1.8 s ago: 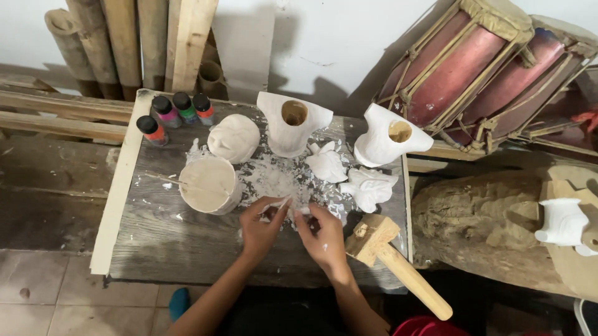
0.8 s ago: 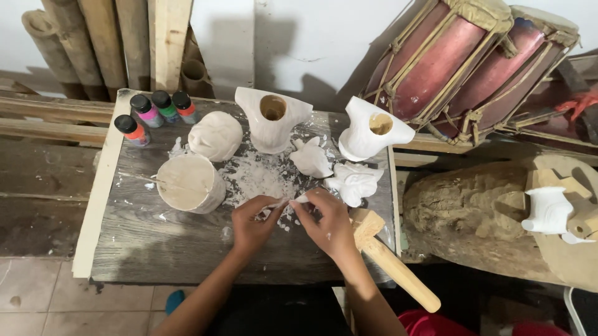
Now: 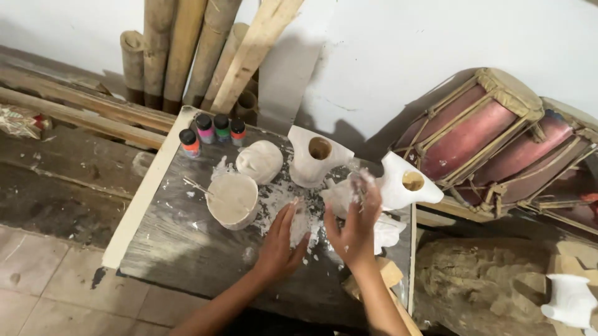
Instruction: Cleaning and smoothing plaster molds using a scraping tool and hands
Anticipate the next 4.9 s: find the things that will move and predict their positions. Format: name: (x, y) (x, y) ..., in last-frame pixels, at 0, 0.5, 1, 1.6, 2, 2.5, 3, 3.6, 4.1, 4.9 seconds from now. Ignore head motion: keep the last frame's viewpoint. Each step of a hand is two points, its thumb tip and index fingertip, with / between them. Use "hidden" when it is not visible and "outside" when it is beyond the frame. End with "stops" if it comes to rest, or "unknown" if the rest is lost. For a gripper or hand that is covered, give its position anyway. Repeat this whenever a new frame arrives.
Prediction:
thin plaster-coated brush tool: (356, 181) (287, 221) (245, 204) (234, 199) (226, 195) (253, 197) (298, 199) (343, 189) (346, 195) (336, 195)
left hand: (309, 236)/(295, 207) (312, 254)/(307, 215) (291, 254)/(291, 222) (287, 258)/(294, 245) (281, 253)/(285, 253) (287, 258)/(300, 226) (288, 251)/(299, 221) (291, 246)/(299, 219) (293, 240)/(300, 213) (291, 237)/(298, 210)
right hand: (326, 204)/(349, 178) (282, 234)/(279, 215) (240, 214)/(253, 214) (246, 208)/(255, 207) (224, 203)/(232, 204) (264, 201)/(261, 200) (323, 200)/(314, 198) (365, 196)/(359, 195) (362, 210)/(355, 210) (351, 208)/(347, 212)

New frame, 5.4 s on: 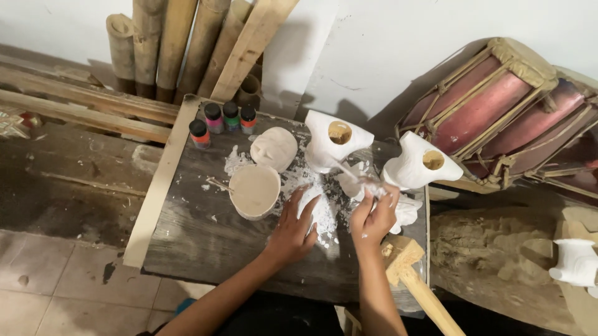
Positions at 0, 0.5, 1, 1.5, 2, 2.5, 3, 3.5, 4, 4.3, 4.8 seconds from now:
thin plaster-coated brush tool: (356, 179) (343, 181) (345, 188) (353, 189) (353, 187) (371, 184) (359, 186) (376, 177) (370, 180) (370, 177) (379, 185)
left hand: (315, 223)/(321, 195) (311, 224)/(317, 197) (309, 223)/(316, 196) (311, 223)/(318, 196) (317, 221)/(322, 193) (321, 223)/(325, 197) (322, 221)/(324, 195) (321, 220)/(321, 192) (322, 214)/(310, 177) (322, 212)/(309, 175) (321, 213)/(310, 172)
right hand: (368, 186)/(365, 192) (358, 193)/(353, 189) (359, 198)/(354, 197) (367, 198)/(362, 205) (365, 193)/(362, 208) (389, 200)/(384, 200) (371, 196)/(367, 208) (394, 189)/(387, 186) (389, 194)/(384, 192) (386, 193)/(383, 190) (397, 200)/(393, 199)

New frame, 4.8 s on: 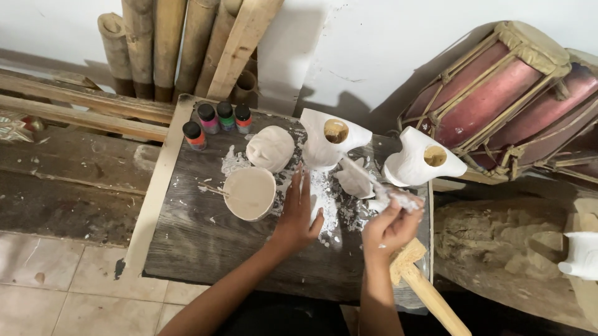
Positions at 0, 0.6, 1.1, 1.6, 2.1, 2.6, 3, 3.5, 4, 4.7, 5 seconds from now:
thin plaster-coated brush tool: (377, 183) (373, 183) (369, 192) (373, 184) (363, 184) (347, 193) (355, 162) (346, 172) (334, 185) (261, 181) (276, 183)
left hand: (320, 212)/(307, 170) (325, 206)/(323, 160) (315, 196)/(307, 139) (307, 202)/(297, 141) (297, 204)/(290, 139) (293, 209)/(289, 144) (295, 208)/(288, 147) (291, 207)/(284, 146) (290, 213)/(279, 146) (254, 250)/(260, 154) (251, 245)/(252, 154)
right hand: (397, 198)/(393, 197) (393, 197)/(390, 196) (382, 210)/(379, 209) (388, 202)/(384, 201) (377, 203)/(376, 202) (360, 207)/(357, 208) (371, 176)/(368, 176) (360, 183)/(358, 183) (348, 200)/(346, 202) (257, 192)/(256, 189) (248, 196)/(248, 197)

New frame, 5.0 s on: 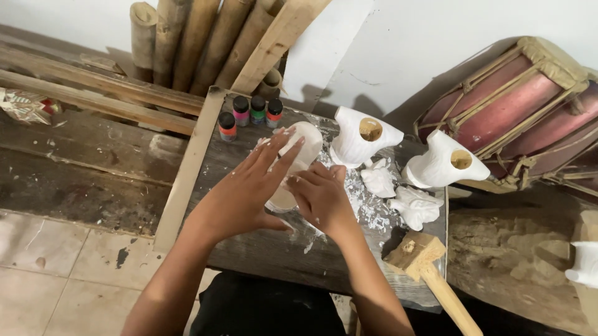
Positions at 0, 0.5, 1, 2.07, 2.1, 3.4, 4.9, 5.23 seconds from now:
thin plaster-coated brush tool: (314, 176) (336, 182) (406, 160) (408, 174) (409, 172) (397, 179) (423, 163) (429, 158)
left hand: (288, 233)/(301, 145) (298, 236)/(305, 145) (304, 228)/(306, 143) (315, 229)/(322, 150) (315, 229)/(322, 150) (330, 219)/(337, 167) (346, 221)/(347, 189) (345, 222)/(345, 191)
right hand: (289, 187)/(288, 187) (360, 179)/(352, 182) (441, 170)/(431, 172) (432, 185)/(426, 182) (436, 184)/(429, 180) (419, 189)/(414, 188) (452, 171)/(445, 169) (456, 168)/(451, 165)

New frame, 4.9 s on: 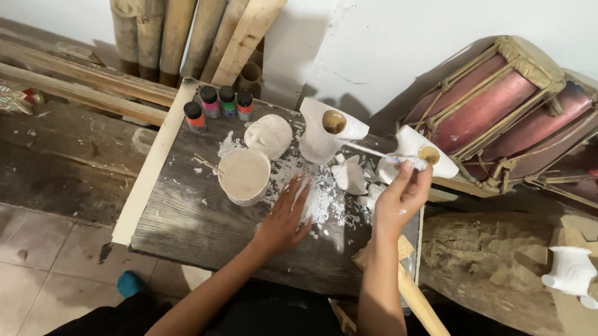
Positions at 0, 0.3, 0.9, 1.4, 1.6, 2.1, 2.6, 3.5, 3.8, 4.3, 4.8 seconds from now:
thin plaster-coated brush tool: (383, 155) (389, 150) (402, 139) (389, 154) (384, 159) (377, 164) (401, 135) (372, 171) (364, 175) (346, 178) (344, 177)
right hand: (411, 163)/(405, 161) (416, 160)/(411, 157) (427, 147)/(422, 145) (418, 164)/(412, 165) (413, 168)/(406, 170) (404, 169)/(395, 172) (431, 145)/(425, 144) (394, 178)/(388, 178) (380, 187)/(376, 190) (363, 189)/(358, 198) (359, 187)/(356, 198)

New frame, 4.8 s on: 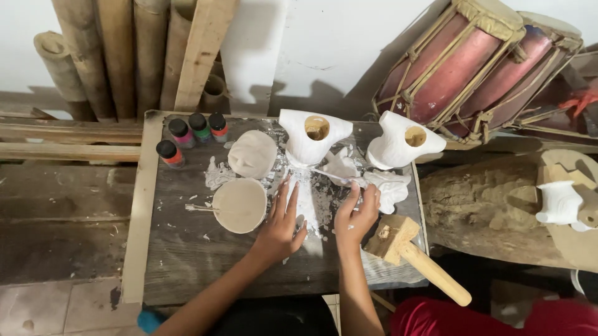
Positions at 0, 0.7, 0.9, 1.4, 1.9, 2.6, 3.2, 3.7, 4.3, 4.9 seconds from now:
thin plaster-coated brush tool: (339, 178) (339, 177) (345, 177) (343, 176) (321, 179) (312, 184) (315, 195) (333, 192) (353, 186) (355, 184)
left hand: (306, 223)/(300, 187) (309, 222)/(300, 184) (316, 215)/(299, 178) (325, 205)/(297, 171) (323, 210)/(291, 175) (316, 213)/(288, 178) (318, 222)/(293, 184) (318, 214)/(293, 180) (323, 212)/(315, 197) (328, 214)/(299, 178)
right hand: (356, 185)/(356, 196) (358, 185)/(351, 190) (361, 183)/(359, 192) (355, 180)/(355, 182) (329, 186)/(329, 189) (320, 194)/(317, 196) (323, 208)/(317, 204) (347, 204)/(336, 197) (358, 193)/(353, 195) (356, 187)/(353, 195)

